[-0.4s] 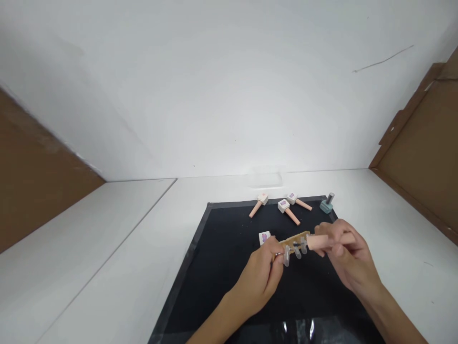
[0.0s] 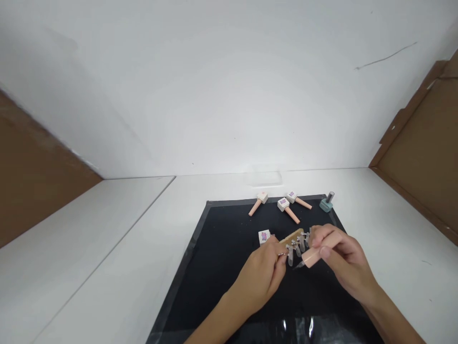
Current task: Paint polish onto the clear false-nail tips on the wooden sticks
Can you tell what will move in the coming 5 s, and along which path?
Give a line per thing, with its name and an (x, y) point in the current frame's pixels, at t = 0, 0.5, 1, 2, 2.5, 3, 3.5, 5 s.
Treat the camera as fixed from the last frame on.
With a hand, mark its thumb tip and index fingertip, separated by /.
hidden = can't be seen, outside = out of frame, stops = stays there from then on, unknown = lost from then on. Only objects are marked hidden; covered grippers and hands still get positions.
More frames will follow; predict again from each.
wooden holder with clear nail tips: (291, 242) (290, 242) (291, 243) (290, 243) (290, 242) (290, 241) (289, 239) (316, 294)
pink polish brush cap: (319, 252) (312, 251) (314, 248) (316, 250) (319, 246) (320, 247) (319, 249) (329, 263)
left hand: (279, 254)/(287, 260) (280, 254)/(288, 259) (281, 255)/(287, 265) (282, 255)/(289, 260) (282, 255)/(288, 260) (283, 255)/(288, 258) (285, 254)/(289, 258) (296, 270)/(290, 281)
right hand: (320, 248)/(317, 264) (305, 251)/(308, 269) (310, 247)/(304, 257) (310, 250)/(307, 256) (313, 247)/(309, 255) (312, 247)/(313, 257) (310, 250)/(313, 262) (327, 265)/(319, 273)

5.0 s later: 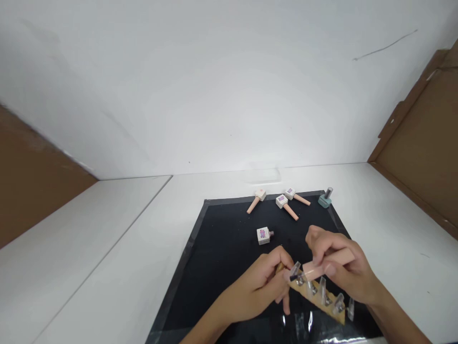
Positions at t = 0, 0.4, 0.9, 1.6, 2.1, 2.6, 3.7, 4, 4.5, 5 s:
wooden holder with clear nail tips: (313, 294) (313, 292) (313, 292) (314, 293) (315, 298) (315, 297) (310, 288) (309, 291) (311, 311) (310, 307)
pink polish brush cap: (326, 264) (326, 265) (324, 265) (323, 267) (319, 256) (317, 261) (313, 256) (313, 257) (320, 256) (319, 262)
left hand: (292, 270)/(287, 281) (292, 267)/(287, 278) (291, 264)/(287, 277) (290, 265)/(284, 278) (286, 267)/(278, 279) (286, 265)/(280, 277) (300, 270)/(291, 281) (302, 271)/(291, 283) (289, 269)/(280, 279) (287, 268)/(279, 278)
right hand: (324, 267)/(315, 274) (318, 263)/(315, 275) (316, 268)/(311, 275) (318, 271)/(313, 277) (320, 261)/(308, 260) (316, 270)/(304, 265) (297, 250)/(317, 272) (298, 251)/(317, 271) (326, 261)/(309, 254) (326, 272)/(307, 264)

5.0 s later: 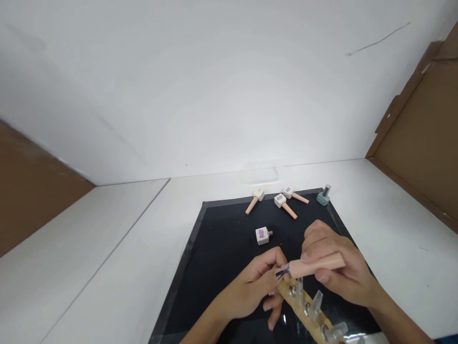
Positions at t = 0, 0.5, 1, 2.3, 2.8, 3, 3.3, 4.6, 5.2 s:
wooden holder with clear nail tips: (308, 310) (307, 309) (306, 313) (310, 301) (307, 288) (305, 284) (299, 266) stops
pink polish brush cap: (314, 265) (318, 261) (315, 260) (318, 255) (318, 258) (320, 252) (324, 265) (323, 220) (307, 220)
left hand: (284, 270)/(277, 280) (283, 271)/(276, 280) (280, 270)/(278, 281) (285, 264)/(278, 275) (288, 265)/(280, 278) (288, 269)/(281, 280) (285, 269)/(281, 284) (290, 275)/(283, 257) (262, 247)/(265, 232)
right hand: (321, 275)/(302, 268) (322, 270)/(307, 263) (319, 265)/(312, 270) (309, 256)/(321, 263) (315, 259)/(324, 266) (312, 249)/(325, 257) (319, 263)/(331, 265) (314, 217)/(328, 220) (303, 218)/(308, 213)

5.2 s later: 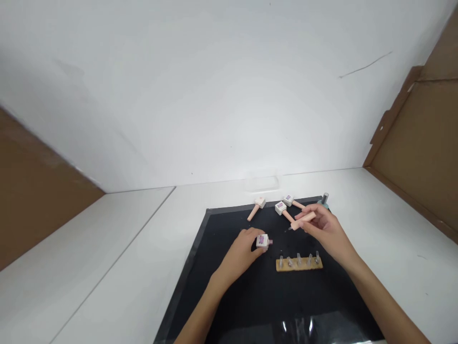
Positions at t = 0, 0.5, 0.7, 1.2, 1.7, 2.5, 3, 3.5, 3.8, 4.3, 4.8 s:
pink polish brush cap: (302, 221) (312, 235) (307, 239) (301, 240) (294, 240) (293, 239) (298, 234) (294, 240) (299, 237) (295, 241) (310, 230)
white square polish bottle with purple label: (263, 242) (265, 243) (265, 246) (265, 248) (258, 248) (262, 248) (261, 248) (262, 249) (260, 248) (263, 252) (252, 241)
left hand: (263, 249)/(265, 235) (265, 248)/(274, 231) (266, 245)/(275, 233) (268, 245)/(274, 239) (269, 247)/(266, 240) (275, 254)/(262, 243) (273, 256)/(259, 248) (276, 259)/(263, 250) (275, 257)/(261, 247) (277, 261)/(264, 250) (264, 252)/(256, 233)
right hand: (298, 219)/(303, 215) (314, 238)/(318, 224) (312, 244)/(312, 233) (307, 241)/(303, 236) (297, 240)/(296, 241) (290, 234)/(300, 237) (296, 224)/(309, 236) (290, 237)/(308, 243) (300, 234)/(310, 240) (293, 232)/(311, 243) (314, 223)/(317, 229)

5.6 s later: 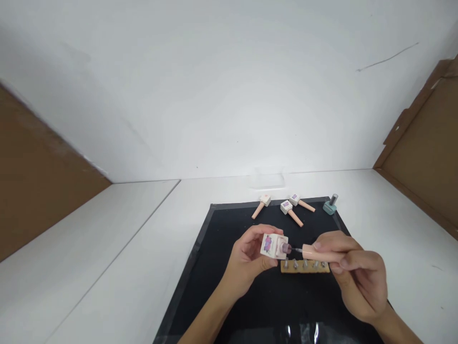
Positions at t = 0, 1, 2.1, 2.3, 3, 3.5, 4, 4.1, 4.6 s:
wooden holder with clear nail tips: (305, 266) (305, 266) (305, 266) (305, 266) (305, 266) (305, 266) (305, 266) (306, 270) (305, 290)
pink polish brush cap: (323, 254) (321, 255) (312, 246) (311, 246) (321, 237) (327, 229) stops
left hand: (281, 263)/(274, 235) (280, 265)/(276, 233) (276, 271)/(273, 236) (275, 274)/(271, 238) (282, 253)/(279, 235) (263, 264)/(265, 243) (284, 295)/(285, 275) (286, 290)/(287, 276) (305, 276)/(290, 260)
right hand: (338, 262)/(335, 276) (331, 264)/(325, 274) (323, 235)/(323, 242) (321, 233)/(321, 241) (329, 229)/(331, 233) (332, 221)/(335, 221) (326, 220)/(330, 212) (327, 222)/(330, 213) (328, 228)/(330, 218)

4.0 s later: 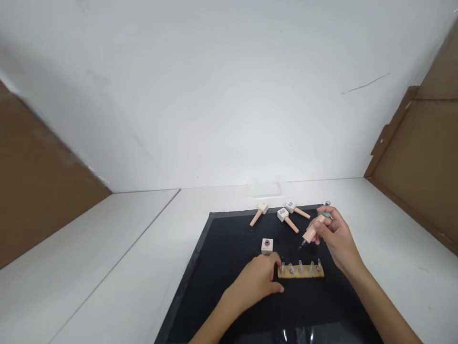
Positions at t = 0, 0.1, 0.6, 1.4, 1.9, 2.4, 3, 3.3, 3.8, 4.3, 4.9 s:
wooden holder with clear nail tips: (301, 270) (301, 270) (298, 285) (292, 296) (291, 291) (294, 282) (295, 268) (295, 264) (291, 258) stops
pink polish brush cap: (313, 229) (313, 229) (313, 227) (305, 240) (308, 244) (304, 248) (309, 244) (313, 235) (316, 244) (311, 249) (309, 251)
left hand: (280, 292)/(281, 274) (282, 288)/(283, 275) (297, 268)/(285, 258) (280, 255)/(279, 263) (281, 259)/(280, 265) (285, 264)/(282, 265) (286, 262)/(287, 264) (287, 260)/(288, 260) (286, 258)/(290, 263) (288, 262)/(292, 266) (287, 267)/(291, 267)
right hand: (313, 218)/(318, 213) (313, 219)/(317, 214) (314, 224)/(317, 217) (308, 238)/(313, 233) (309, 246)/(317, 245) (309, 248)/(316, 247) (309, 244)/(315, 242) (312, 240)/(317, 227) (315, 247)/(313, 243) (303, 252)/(307, 250) (300, 254)/(305, 254)

